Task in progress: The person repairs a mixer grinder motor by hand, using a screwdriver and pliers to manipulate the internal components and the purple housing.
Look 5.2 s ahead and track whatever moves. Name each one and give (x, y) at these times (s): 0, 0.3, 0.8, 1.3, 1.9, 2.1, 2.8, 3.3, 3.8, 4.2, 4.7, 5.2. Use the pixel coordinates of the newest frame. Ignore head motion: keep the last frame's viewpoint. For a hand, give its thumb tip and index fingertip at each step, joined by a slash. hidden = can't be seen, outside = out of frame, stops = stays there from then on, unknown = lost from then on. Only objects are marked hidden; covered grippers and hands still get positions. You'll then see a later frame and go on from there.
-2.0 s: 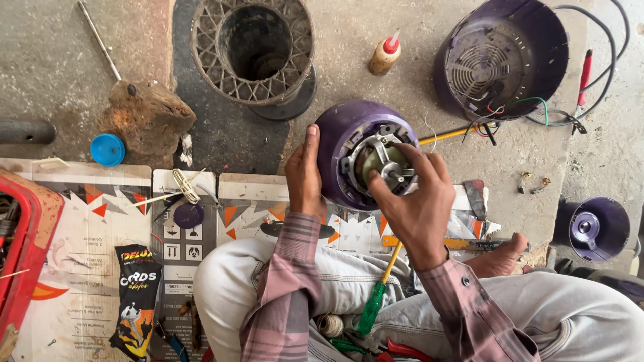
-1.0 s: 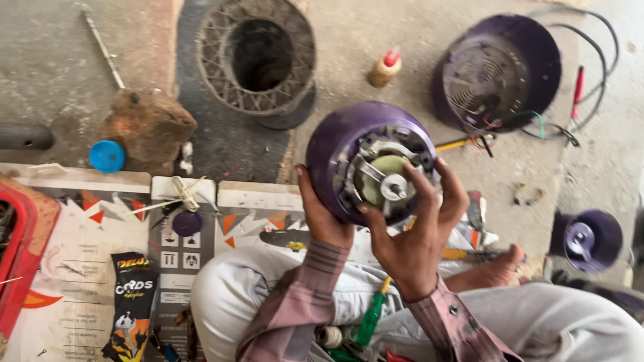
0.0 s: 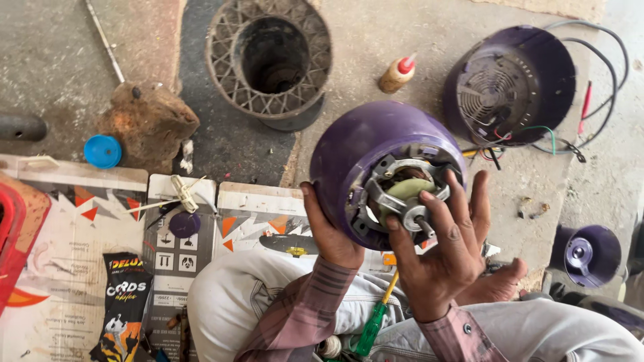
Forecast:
purple mixer grinder housing with motor: (387, 175) (385, 174) (378, 169) (385, 175) (387, 179) (384, 176) (384, 179) (384, 173) (369, 170) (383, 180) (364, 214) (361, 203)
left hand: (302, 188)/(339, 162) (298, 183)/(334, 157) (291, 183)/(325, 157) (296, 191)/(327, 161) (290, 199)/(323, 164) (288, 200)/(321, 166) (294, 203)/(323, 165) (292, 190)/(324, 158) (280, 192)/(312, 160) (300, 184)/(328, 160) (318, 203)/(307, 185) (345, 232)/(311, 166)
right hand: (391, 213)/(424, 193) (501, 232)/(526, 187) (442, 204)/(462, 185) (468, 184)/(474, 157) (479, 192)/(479, 169) (473, 198)/(483, 169) (459, 175)/(472, 177) (456, 208)/(467, 160) (410, 228)/(447, 155) (440, 231)/(458, 176) (406, 258)/(410, 211) (405, 242)/(404, 202)

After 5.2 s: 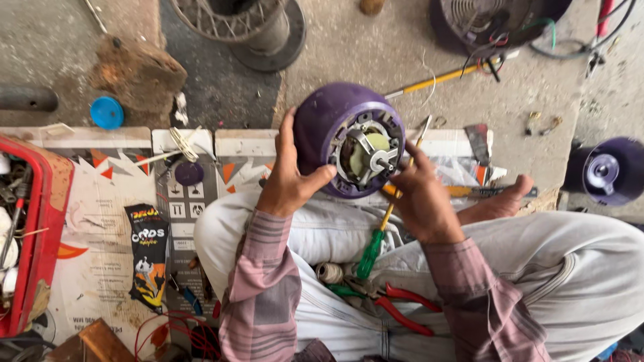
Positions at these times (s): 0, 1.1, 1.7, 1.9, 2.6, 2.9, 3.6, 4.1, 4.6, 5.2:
purple mixer grinder housing with motor: (348, 140) (356, 132) (357, 128) (357, 132) (364, 116) (371, 117) (372, 120) (376, 122) (375, 123) (376, 117)
left hand: (331, 168)/(291, 107) (330, 173)/(303, 102) (332, 172)/(308, 101) (329, 171)/(308, 102) (342, 148)/(308, 95) (353, 143)/(316, 93) (345, 140)/(315, 92) (349, 144)/(321, 95) (352, 152)/(319, 97) (352, 135)/(314, 94)
right hand: (399, 175)/(400, 138) (341, 164)/(379, 105) (338, 161)/(379, 99) (336, 162)/(380, 102) (349, 173)/(382, 141) (354, 170)/(383, 148) (364, 154)/(387, 134) (366, 162)/(388, 144) (370, 168)/(393, 156) (370, 159)/(393, 140)

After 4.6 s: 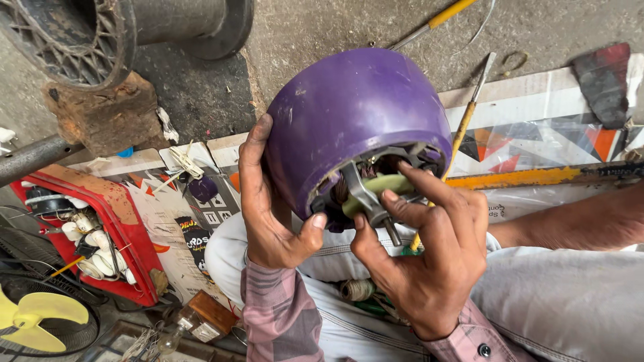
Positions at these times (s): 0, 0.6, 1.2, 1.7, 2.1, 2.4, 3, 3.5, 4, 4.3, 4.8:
purple mixer grinder housing with motor: (358, 138) (354, 134) (354, 138) (351, 137) (350, 138) (351, 133) (354, 136) (355, 138) (352, 148) (334, 180) (329, 194)
left hand: (317, 212)/(261, 123) (301, 199)/(255, 117) (304, 200)/(264, 110) (305, 194)/(264, 115) (316, 183)/(269, 123) (310, 193)/(264, 119) (319, 193)/(264, 118) (343, 214)/(263, 135) (334, 212)/(262, 135) (329, 228)/(252, 155) (325, 227)/(243, 167)
right hand: (363, 218)/(392, 203) (353, 212)/(381, 183) (360, 199)/(390, 171) (358, 202)/(388, 176) (361, 202)/(386, 181) (366, 199)/(391, 177) (366, 192)/(393, 168) (350, 201)/(420, 173) (338, 206)/(409, 180) (327, 218)/(401, 196) (402, 212)/(437, 169)

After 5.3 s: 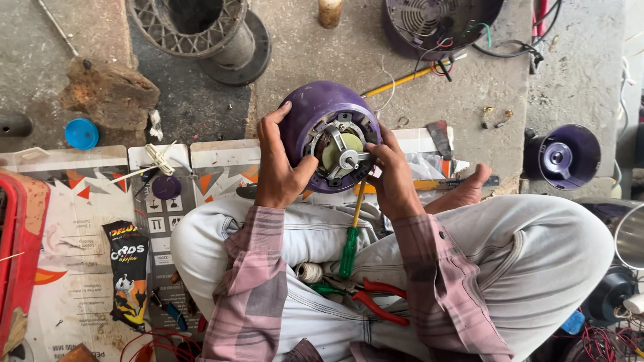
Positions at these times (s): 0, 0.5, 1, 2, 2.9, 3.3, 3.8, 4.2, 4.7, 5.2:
purple mixer grinder housing with motor: (330, 137) (323, 123) (314, 118) (326, 163) (324, 152) (323, 152) (324, 159) (327, 168) stops
left hand: (308, 154)/(288, 105) (298, 151)/(268, 94) (296, 159)/(252, 98) (309, 163)/(275, 138) (307, 158)/(275, 131) (306, 154)/(277, 129) (307, 162)/(276, 136) (309, 161)/(279, 134) stops
right hand: (372, 148)/(370, 121) (372, 147)/(381, 105) (370, 135)/(379, 95) (378, 157)/(375, 140) (372, 151)/(365, 133) (369, 146)/(363, 134) (354, 139)/(347, 112) (338, 134)/(332, 108) (366, 159)/(352, 127) (369, 160)/(355, 124)

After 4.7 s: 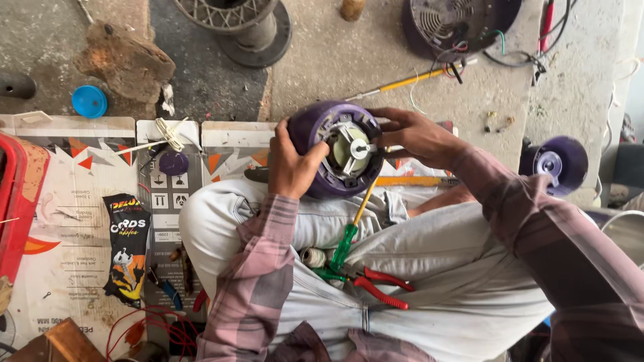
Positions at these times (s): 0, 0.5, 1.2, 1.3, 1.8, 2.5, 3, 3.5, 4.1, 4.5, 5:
purple mixer grinder housing with motor: (335, 149) (335, 152) (339, 142) (338, 140) (335, 132) (334, 128) (340, 130) (342, 127) (339, 134) (334, 138) (331, 138)
left hand: (323, 146)/(285, 120) (323, 147)/(287, 118) (332, 147)/(285, 102) (332, 147)/(284, 109) (335, 142)/(280, 99) (332, 142)/(280, 99) (337, 138)/(295, 100) (336, 129)/(300, 100) (340, 135)/(300, 104) (339, 138)/(299, 105) (337, 140)/(297, 103)
right hand: (377, 147)/(362, 117) (379, 148)/(366, 114) (384, 145)/(376, 118) (384, 142)/(376, 116) (387, 131)/(380, 102) (383, 127)/(377, 100) (428, 93)/(431, 66) (391, 129)/(386, 115) (377, 132)/(398, 136) (384, 137)/(376, 132) (374, 140)/(395, 140)

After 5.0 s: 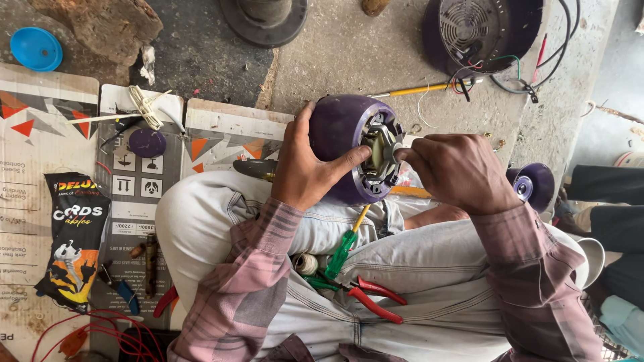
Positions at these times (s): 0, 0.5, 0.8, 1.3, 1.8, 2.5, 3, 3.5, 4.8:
purple mixer grinder housing with motor: (352, 149) (352, 150) (353, 149) (358, 147) (371, 136) (376, 115) (364, 145) (350, 168) (347, 162)
left hand: (364, 153)/(314, 101) (362, 152)/(314, 102) (367, 148)/(316, 99) (359, 133)/(336, 104) (342, 124)/(305, 91) (353, 109)/(303, 82) (352, 135)/(313, 102) (351, 150)/(326, 120) (357, 159)/(311, 111)
right hand: (402, 158)/(422, 160) (405, 163)/(403, 151) (409, 154)/(410, 152) (419, 147)/(404, 141) (421, 143)/(411, 130) (424, 137)/(420, 121) (418, 161)/(413, 148) (400, 165)/(409, 164) (411, 155)/(417, 170)

